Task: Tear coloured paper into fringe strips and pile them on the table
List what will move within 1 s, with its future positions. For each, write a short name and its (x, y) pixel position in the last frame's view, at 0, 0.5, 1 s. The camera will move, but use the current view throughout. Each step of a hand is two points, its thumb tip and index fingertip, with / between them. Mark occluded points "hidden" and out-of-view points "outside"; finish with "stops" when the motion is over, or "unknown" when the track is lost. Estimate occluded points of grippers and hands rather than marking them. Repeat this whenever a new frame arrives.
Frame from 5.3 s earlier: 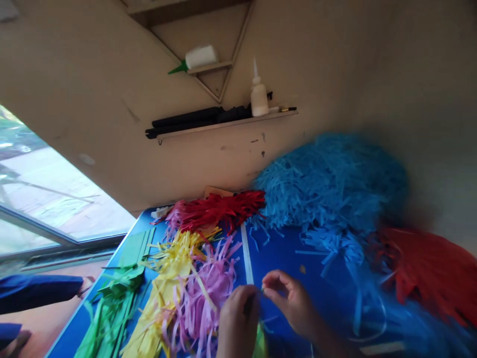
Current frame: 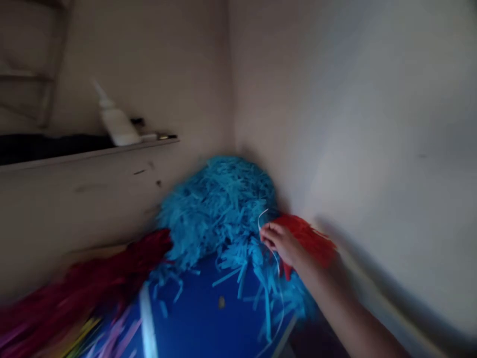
thin white string: (274, 255) outside outside
right hand: (258, 231)/(254, 237) outside outside

